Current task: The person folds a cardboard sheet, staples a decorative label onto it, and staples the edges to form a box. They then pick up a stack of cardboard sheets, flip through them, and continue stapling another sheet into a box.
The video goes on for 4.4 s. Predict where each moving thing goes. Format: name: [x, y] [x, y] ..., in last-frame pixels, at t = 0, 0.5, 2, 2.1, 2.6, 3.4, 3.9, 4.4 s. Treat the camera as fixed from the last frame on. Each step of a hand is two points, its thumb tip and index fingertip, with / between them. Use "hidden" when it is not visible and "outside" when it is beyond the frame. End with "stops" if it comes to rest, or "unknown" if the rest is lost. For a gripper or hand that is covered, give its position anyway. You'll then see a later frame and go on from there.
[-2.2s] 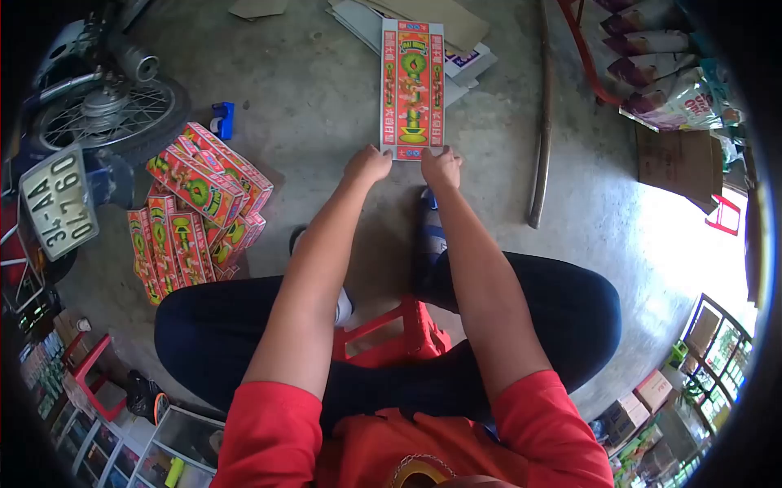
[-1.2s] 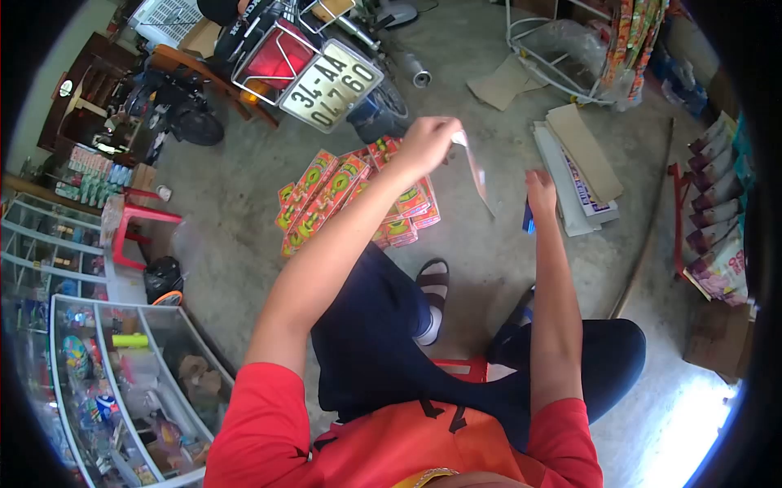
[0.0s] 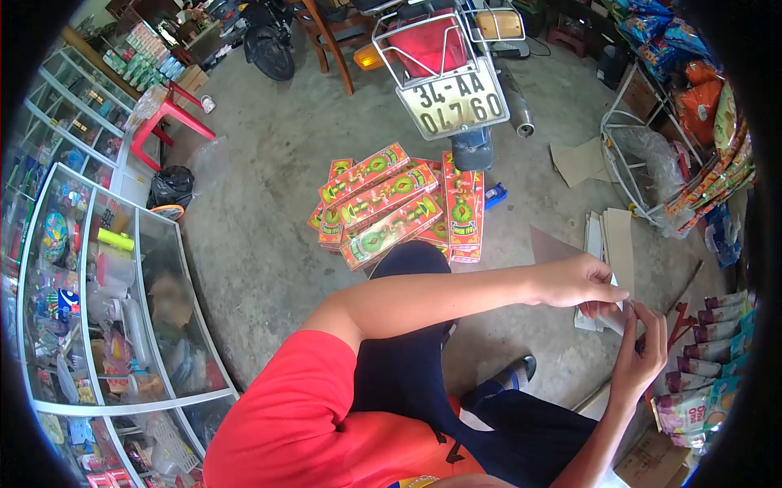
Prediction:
red printed cardboard box sheet with white back: [584, 293] [607, 305] [601, 327] [602, 324] [610, 316] stops
blue stapler: hidden hidden [616, 350] [616, 350] [622, 354] [647, 363] stops
left hand: [623, 300]/[606, 309] [603, 312]/[611, 287] [608, 299]/[605, 294] [608, 301]/[608, 292] [609, 292]/[616, 277] [614, 276]/[611, 275] [618, 280]/[615, 275] [617, 285]/[616, 282]
right hand: [634, 316]/[638, 307] [642, 325]/[646, 318] [608, 322]/[629, 290] [605, 323]/[628, 289] [613, 326]/[641, 290] [668, 327]/[674, 306] [681, 319]/[660, 304] [665, 326]/[655, 319]

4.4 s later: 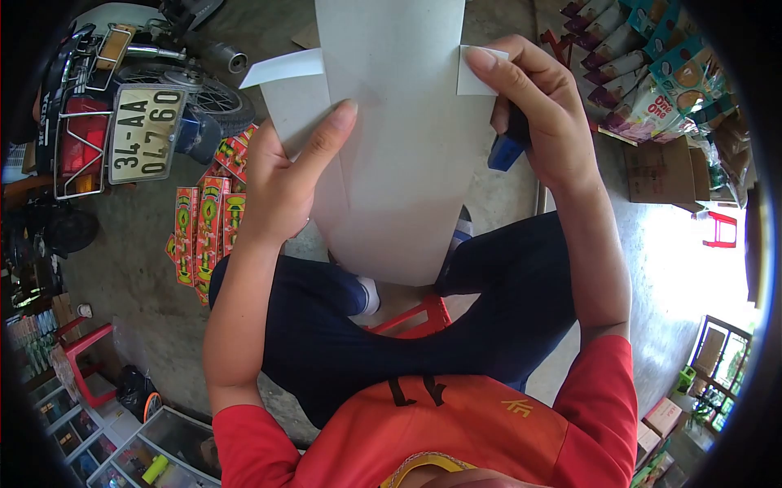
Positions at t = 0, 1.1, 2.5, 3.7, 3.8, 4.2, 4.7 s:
red printed cardboard box sheet with white back: [391, 140] [372, 204] [337, 134] [386, 183] [381, 177] [381, 155] [394, 203]
blue stapler: [510, 139] hidden hidden [503, 145] [504, 147] [508, 141] [462, 133]
left hand: [342, 109]/[356, 101] [364, 114]/[374, 111] [329, 142]/[313, 133] [319, 106]/[330, 83] [322, 106]/[330, 83] [342, 120]/[348, 104] [397, 150]/[392, 117]
right hand: [484, 69]/[465, 75] [422, 123]/[406, 88] [437, 118]/[435, 77] [459, 75]/[437, 76] [450, 77]/[433, 80] [454, 80]/[444, 68] [412, 123]/[390, 64]

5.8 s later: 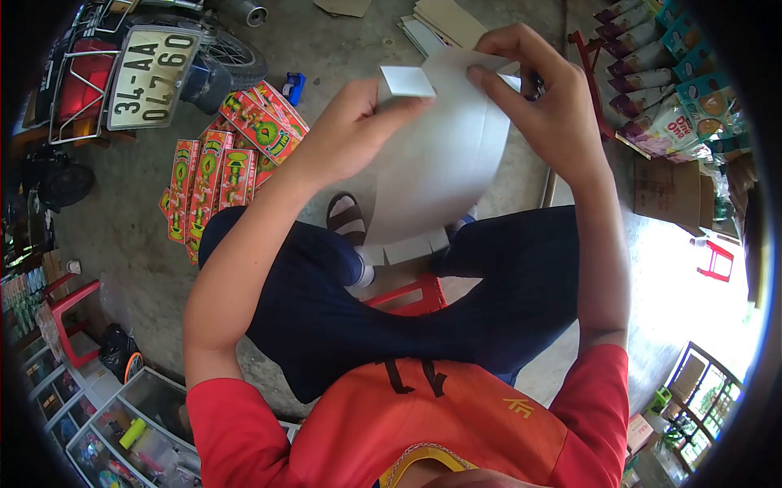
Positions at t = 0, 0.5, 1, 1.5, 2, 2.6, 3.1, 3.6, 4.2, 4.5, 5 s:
red printed cardboard box sheet with white back: [437, 159] [419, 183] [399, 142] [400, 11] [322, 43] [397, 139] [405, 122] [410, 92] [409, 107] [401, 103] [430, 86]
blue stapler: [530, 85] [525, 101] [519, 117] [572, 103] [551, 137] [486, 85] [516, 119] [519, 124] [463, 143] [512, 120] [518, 127]
left hand: [427, 105]/[432, 105] [396, 57]/[409, 56] [399, 115]/[408, 85] [233, 15]/[224, 17] [248, 18]/[247, 26] [349, 68]/[353, 81] [356, 34]/[377, 40] [369, 24]/[390, 34] [372, 41]/[402, 37] [342, 28]/[373, 21] [420, 73]/[426, 66]
right hand: [482, 77]/[478, 46] [468, 96]/[425, 65] [467, 118]/[466, 106] [571, 24]/[553, 21] [490, 80]/[496, 83] [426, 75]/[440, 82] [480, 33]/[477, 55] [486, 32]/[480, 36] [446, 71]/[444, 34] [468, 56]/[468, 49] [481, 51]/[478, 62]

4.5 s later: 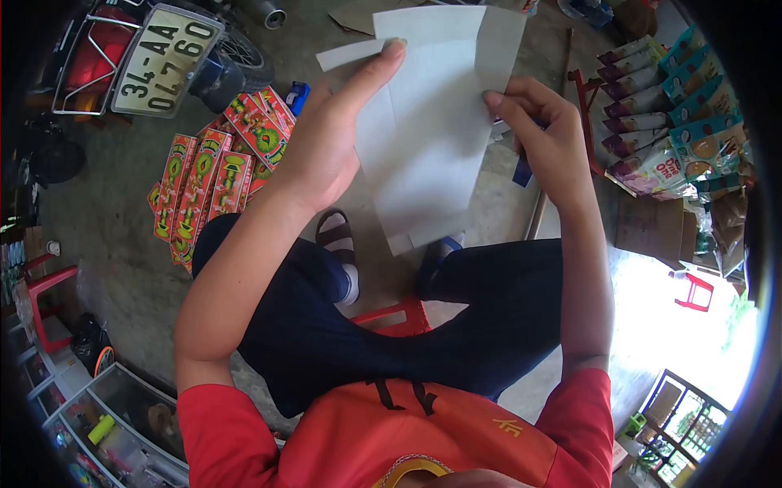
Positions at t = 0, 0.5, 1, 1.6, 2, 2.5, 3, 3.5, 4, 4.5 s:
red printed cardboard box sheet with white back: [428, 134] [456, 121] [465, 133] [452, 116] [434, 98] [440, 87] [444, 80] [409, 49] [406, 22] [398, 20]
blue stapler: [524, 162] [529, 170] [528, 171] [527, 172] [527, 174] [528, 175] [529, 177] [522, 134] [519, 136] hidden
left hand: [392, 54]/[414, 50] [455, 110]/[452, 101] [468, 127]/[466, 105] [425, 108]/[443, 111] [402, 90]/[423, 89] [442, 106]/[452, 106] [434, 92]/[459, 101] [383, 47]/[418, 53] [391, 60]/[422, 66] [315, 36]/[372, 32]
right hand: [495, 98]/[492, 89] [508, 96]/[500, 104] [485, 116]/[499, 96] [504, 101]/[499, 98] [485, 108]/[487, 91] [476, 115]/[490, 95] [507, 101]/[503, 102] [482, 114]/[489, 91] [480, 114]/[488, 80] [492, 138]/[507, 40]

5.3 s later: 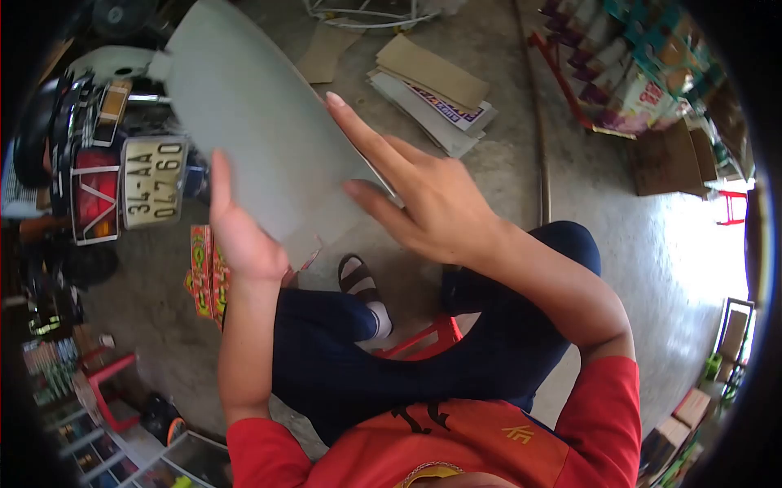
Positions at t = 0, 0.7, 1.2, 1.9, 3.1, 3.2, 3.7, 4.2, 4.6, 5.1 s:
red printed cardboard box sheet with white back: [269, 134] [284, 149] [299, 148] [340, 144] [375, 204] [365, 200] [353, 206] [373, 208] [364, 223] [366, 232]
left hand: [216, 160]/[260, 123] [256, 158]/[301, 135] [263, 162]/[310, 141] [309, 176]/[292, 180] [328, 166]/[334, 180] [328, 161]/[339, 174] [321, 157]/[337, 174] [316, 179]/[339, 170] [325, 186]/[345, 169] [332, 198]/[337, 185]
right hand: [355, 200]/[339, 104] [355, 176]/[342, 88] [355, 168]/[347, 81] [384, 173]/[395, 149] [371, 152]/[374, 127] [366, 156]/[368, 131] [359, 167]/[341, 136] [395, 177]/[398, 171] [366, 227]/[380, 209] [364, 225]/[382, 210]

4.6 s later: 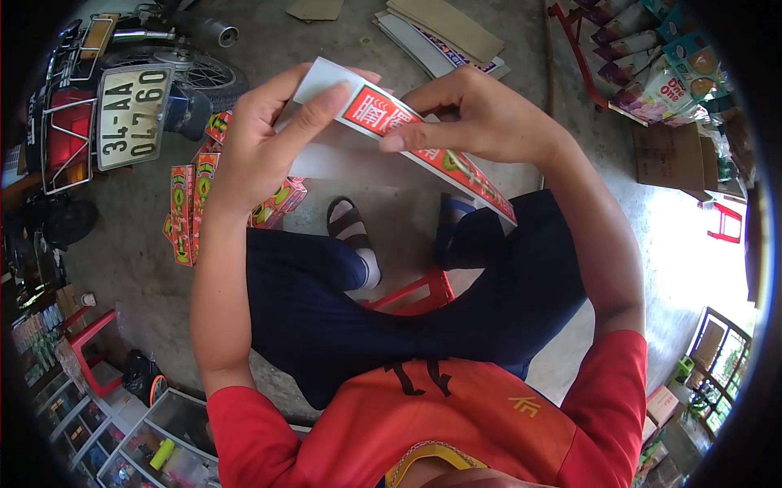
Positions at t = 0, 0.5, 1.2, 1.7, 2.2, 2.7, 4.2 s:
red printed cardboard box sheet with white back: [385, 146] [383, 159] [389, 155] [379, 160] [377, 157] [369, 150] [375, 195]
left hand: [346, 93]/[368, 81] [348, 113]/[353, 101] [368, 140]/[367, 127] [357, 152]/[357, 143] [368, 147]/[369, 137] [356, 145]/[357, 133] [369, 171]/[353, 165]
right hand: [388, 151]/[399, 137] [382, 151]/[400, 138] [399, 138]/[410, 128] [401, 150]/[419, 145] [395, 144]/[409, 139] [404, 143]/[418, 138] [407, 168]/[424, 154]

